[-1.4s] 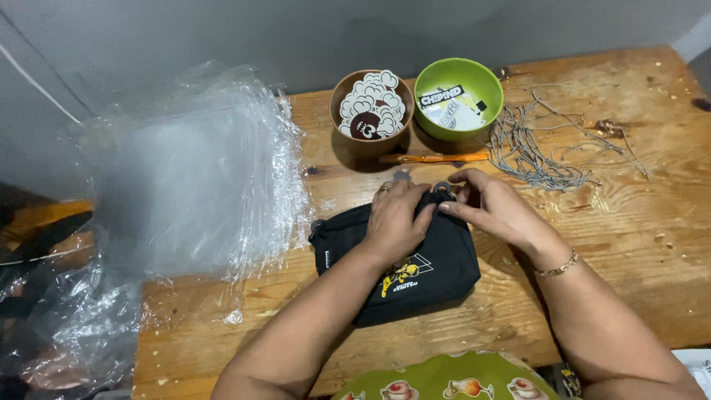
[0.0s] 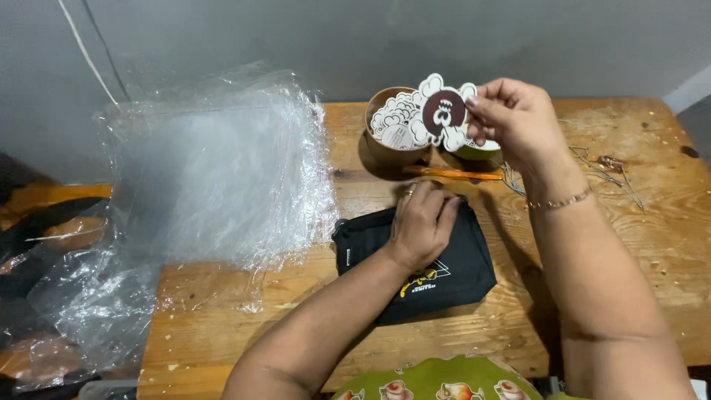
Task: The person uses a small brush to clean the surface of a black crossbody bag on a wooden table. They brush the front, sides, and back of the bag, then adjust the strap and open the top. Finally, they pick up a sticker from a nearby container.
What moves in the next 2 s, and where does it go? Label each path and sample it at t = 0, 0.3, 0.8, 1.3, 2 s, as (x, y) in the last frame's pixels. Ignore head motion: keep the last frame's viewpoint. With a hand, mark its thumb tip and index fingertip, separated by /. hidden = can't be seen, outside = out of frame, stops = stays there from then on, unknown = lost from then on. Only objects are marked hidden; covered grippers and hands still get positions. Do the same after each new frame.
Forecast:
skull-and-crossbones paper tag: (443, 113) (461, 174) (470, 233) (455, 243) (455, 242)
left hand: (458, 202)/(452, 200) (467, 207)/(457, 198) (466, 225)/(461, 221) (461, 222)/(465, 216) (462, 221)/(464, 216)
right hand: (472, 101)/(474, 101) (483, 181)/(487, 175) (467, 227)/(471, 225) (527, 180)/(533, 176) (512, 185)/(516, 181)

